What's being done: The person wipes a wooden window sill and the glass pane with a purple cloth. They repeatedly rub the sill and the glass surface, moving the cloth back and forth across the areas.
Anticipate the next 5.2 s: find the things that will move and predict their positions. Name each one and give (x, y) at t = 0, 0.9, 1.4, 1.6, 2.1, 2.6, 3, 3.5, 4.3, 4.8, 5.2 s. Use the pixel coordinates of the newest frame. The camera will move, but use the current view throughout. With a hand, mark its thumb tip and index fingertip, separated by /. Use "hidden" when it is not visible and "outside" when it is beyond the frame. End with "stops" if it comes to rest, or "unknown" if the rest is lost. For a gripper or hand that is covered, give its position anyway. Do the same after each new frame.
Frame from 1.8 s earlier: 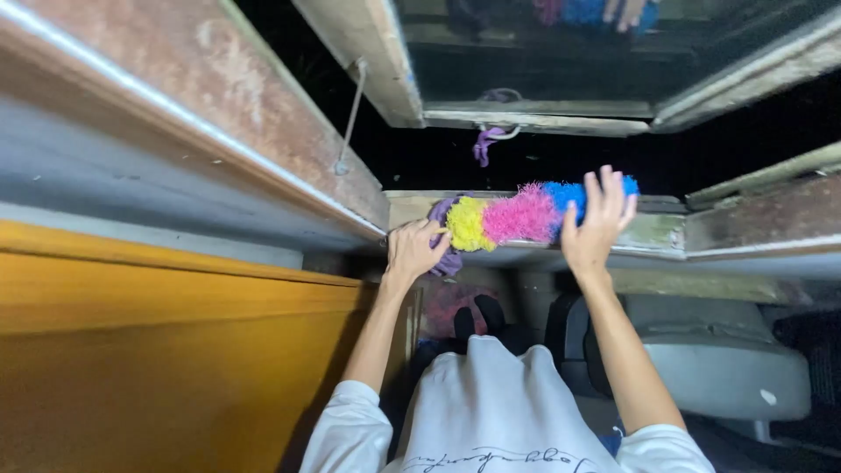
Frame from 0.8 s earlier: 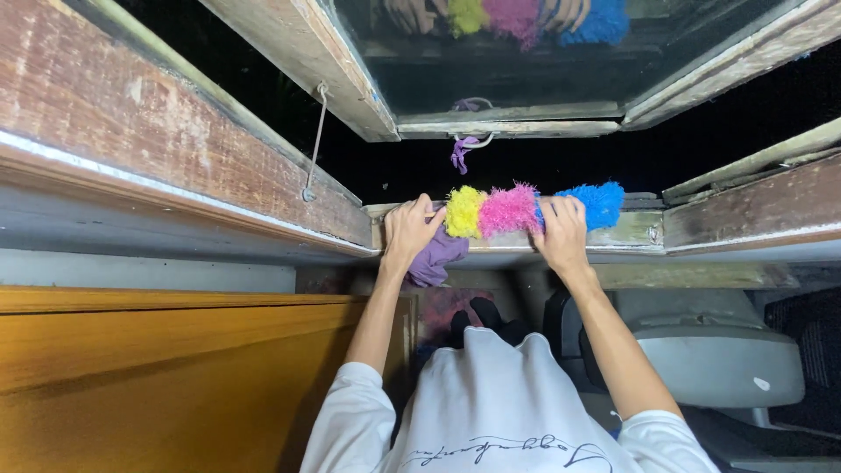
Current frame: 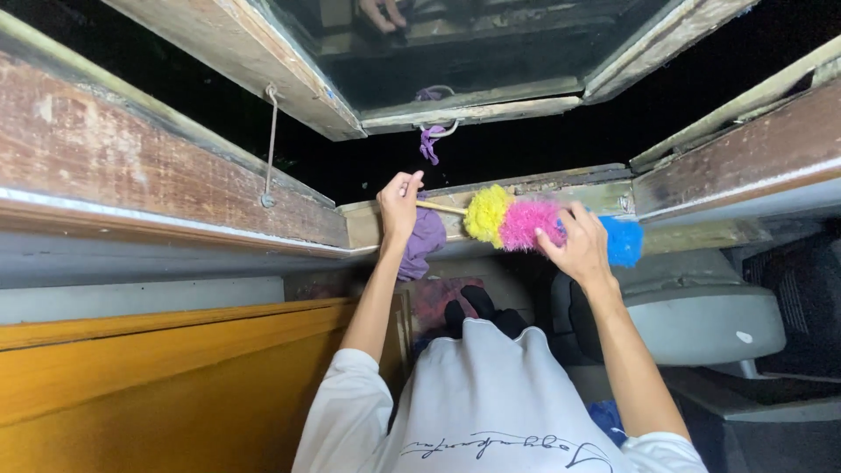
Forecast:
purple cloth: (422, 238) (418, 239) (415, 241) (414, 242) (414, 236) (414, 232) (416, 232) (415, 232) (423, 230) (421, 215) (417, 217)
yellow, pink and blue duster: (528, 223) (515, 322) (519, 331) (524, 334) (517, 323) (509, 321) (505, 323) (452, 327) (407, 312) (416, 314) (416, 314)
left hand: (422, 174)/(422, 184) (440, 215)/(436, 209) (428, 231)/(426, 219) (430, 224)/(424, 214) (396, 219)/(407, 193) (400, 225)/(395, 210) (404, 230)/(400, 206) (403, 230)/(399, 207) (413, 226)/(413, 217) (411, 189)/(409, 179) (418, 224)/(407, 194)
right hand: (534, 230)/(555, 225) (487, 266)/(484, 268) (494, 276)/(491, 278) (494, 279)/(491, 283) (489, 270)/(489, 272) (458, 225)/(468, 204) (471, 245)/(480, 246) (457, 252)/(463, 261) (445, 249)/(447, 266) (446, 194)/(441, 174) (431, 216)/(420, 202)

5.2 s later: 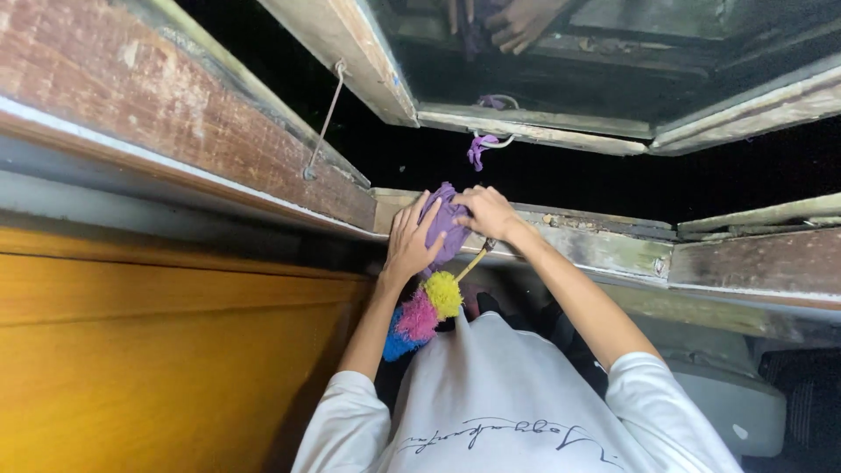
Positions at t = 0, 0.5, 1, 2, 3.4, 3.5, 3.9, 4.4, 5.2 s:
purple cloth: (444, 222) (449, 212) (423, 210) (425, 205) (420, 201) (431, 202) (425, 204) (459, 211) (459, 210)
left hand: (444, 232)/(441, 200) (447, 233)/(444, 199) (412, 222)/(409, 192) (414, 228)/(415, 198) (405, 224)/(406, 193) (420, 233)/(427, 199) (403, 230)/(410, 197) (451, 241)/(459, 211) (447, 238)/(455, 208)
right hand: (459, 226)/(452, 210) (470, 214)/(470, 206) (427, 222)/(419, 192) (441, 216)/(424, 199) (439, 217)/(419, 203) (457, 225)/(449, 218) (444, 226)/(418, 202) (486, 232)/(482, 227) (486, 236)/(469, 223)

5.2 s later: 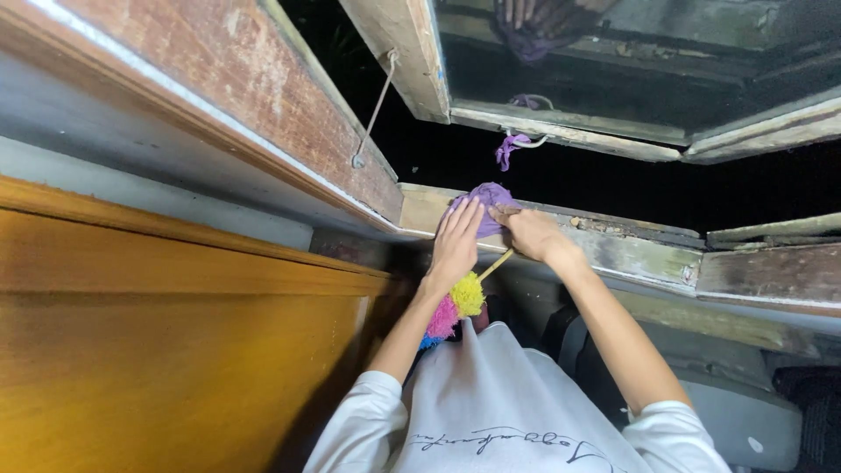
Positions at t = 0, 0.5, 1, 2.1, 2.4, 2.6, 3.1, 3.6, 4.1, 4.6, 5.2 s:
purple cloth: (486, 209) (466, 206) (521, 199) (619, 251) (636, 256) (645, 258) (601, 245) (611, 246) (618, 239) (622, 248) (596, 243)
left hand: (472, 236)/(483, 206) (443, 226)/(453, 199) (494, 216)/(516, 193) (569, 275)/(607, 250) (595, 282)/(628, 256) (600, 283)/(636, 257) (552, 275)/(588, 245) (559, 275)/(598, 245) (584, 263)/(609, 232) (579, 276)/(614, 251) (547, 272)/(584, 241)
right hand: (513, 236)/(495, 222) (475, 238)/(460, 216) (545, 223)/(521, 204) (615, 289)/(615, 258) (639, 292)/(641, 260) (647, 292)/(650, 262) (606, 287)/(603, 253) (608, 271)/(605, 246) (620, 255)/(627, 229) (623, 280)/(629, 252) (590, 271)/(595, 243)

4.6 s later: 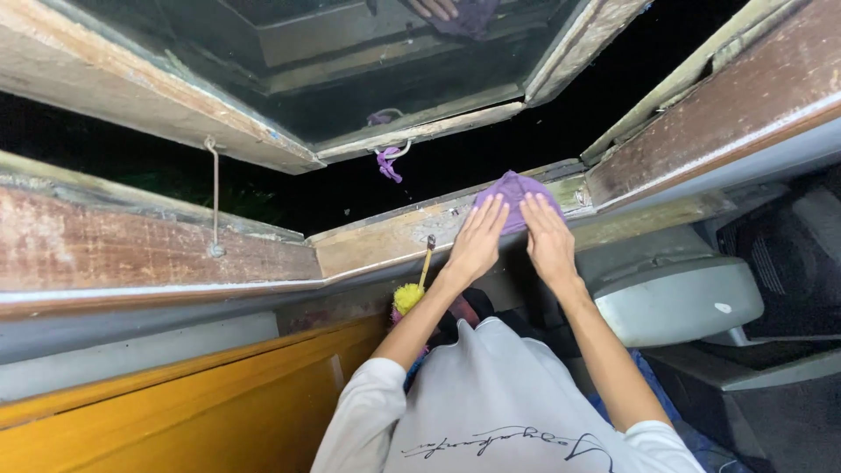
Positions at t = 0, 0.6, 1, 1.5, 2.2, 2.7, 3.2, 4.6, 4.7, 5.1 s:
purple cloth: (514, 201) (490, 207) (521, 200) (480, 209) (495, 202) (526, 196) (489, 204) (450, 86) (437, 65) outside
left hand: (493, 241)/(508, 207) (464, 253)/(478, 211) (504, 233)/(517, 199) (463, 244)/(470, 209) (473, 242)/(481, 203) (506, 233)/(519, 197) (469, 245)/(476, 210) (375, 124)/(397, 109) (366, 104)/(385, 88) (284, 13)/outside
right hand: (529, 227)/(520, 202) (498, 233)/(489, 208) (539, 219)/(533, 196) (490, 236)/(481, 213) (506, 226)/(499, 202) (544, 213)/(543, 189) (498, 230)/(495, 200) (513, 65)/(506, 34) (512, 38)/outside (437, 35)/outside

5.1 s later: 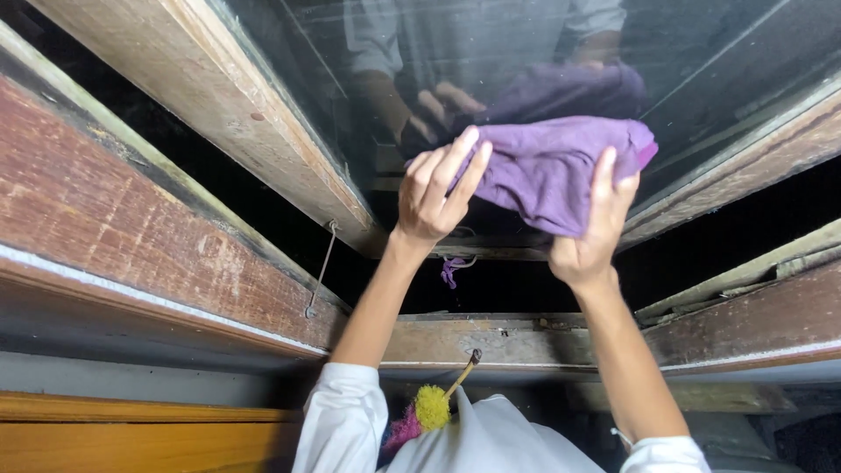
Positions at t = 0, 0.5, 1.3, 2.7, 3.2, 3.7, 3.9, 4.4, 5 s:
purple cloth: (555, 168) (536, 165) (524, 188) (558, 173) (544, 203) (510, 204) (503, 190) (452, 211) (451, 197)
left hand: (464, 167)/(489, 147) (470, 172)/(492, 150) (474, 197)/(486, 184) (491, 175)/(502, 171) (484, 210)/(502, 195) (452, 208)/(470, 191) (438, 199)/(451, 180) (397, 214)/(407, 197) (394, 207)/(403, 185)
right hand: (561, 200)/(610, 147) (525, 193)/(572, 147) (523, 211)/(566, 172) (537, 210)/(618, 157) (548, 217)/(581, 190) (521, 218)/(548, 194) (511, 201)/(545, 173) (465, 222)/(481, 200) (468, 211)/(488, 186)

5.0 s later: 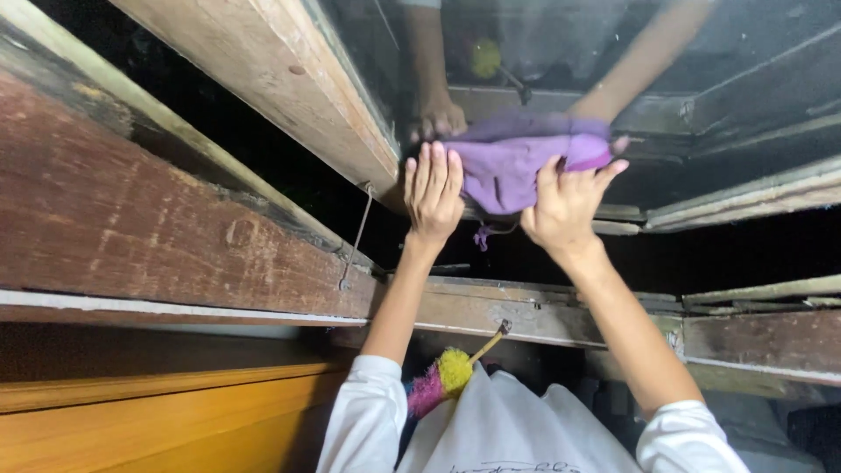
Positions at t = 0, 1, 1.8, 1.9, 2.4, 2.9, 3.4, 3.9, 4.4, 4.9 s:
purple cloth: (513, 171) (722, 162) (709, 190) (730, 169) (598, 182) (512, 187) (491, 177) (584, 150) (674, 155) (690, 174)
left hand: (445, 179)/(459, 154) (644, 156)/(683, 135) (653, 197)/(679, 182) (649, 184)/(675, 167) (526, 185)/(545, 172) (448, 188)/(464, 170) (438, 184)/(442, 161) (489, 155)/(508, 133) (581, 141)/(609, 144) (620, 168)/(649, 164)
right hand: (528, 187)/(556, 159) (658, 194)/(802, 175) (683, 198)/(761, 192) (698, 187)/(796, 160) (598, 204)/(642, 171) (531, 204)/(542, 174) (494, 202)/(511, 159) (578, 180)/(635, 134) (637, 204)/(772, 139) (669, 197)/(761, 172)

